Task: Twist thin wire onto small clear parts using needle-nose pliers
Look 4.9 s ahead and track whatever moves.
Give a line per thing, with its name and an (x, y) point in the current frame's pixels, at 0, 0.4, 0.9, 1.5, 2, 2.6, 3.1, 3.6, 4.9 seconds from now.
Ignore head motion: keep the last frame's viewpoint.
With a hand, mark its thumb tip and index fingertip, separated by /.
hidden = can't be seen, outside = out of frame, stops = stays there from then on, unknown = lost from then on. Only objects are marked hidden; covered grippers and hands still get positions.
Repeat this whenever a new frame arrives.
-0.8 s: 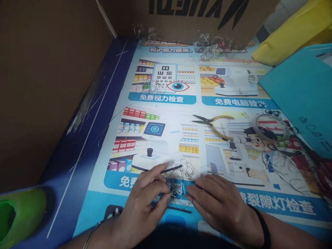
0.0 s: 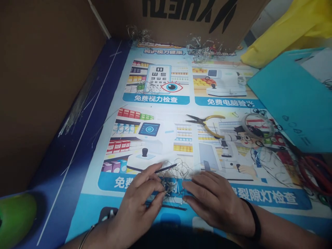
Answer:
left hand: (158, 191)/(163, 193) (160, 191)/(163, 193) (160, 191)/(164, 193) (160, 191)/(164, 193) (161, 190)/(168, 187) stops
right hand: (189, 197)/(184, 185) (187, 192)/(187, 166) (188, 191)/(184, 176) (189, 191)/(184, 176) (188, 191)/(185, 176) (191, 191)/(186, 174) (197, 185)/(185, 181) (189, 173)/(183, 158) (186, 170)/(178, 154)

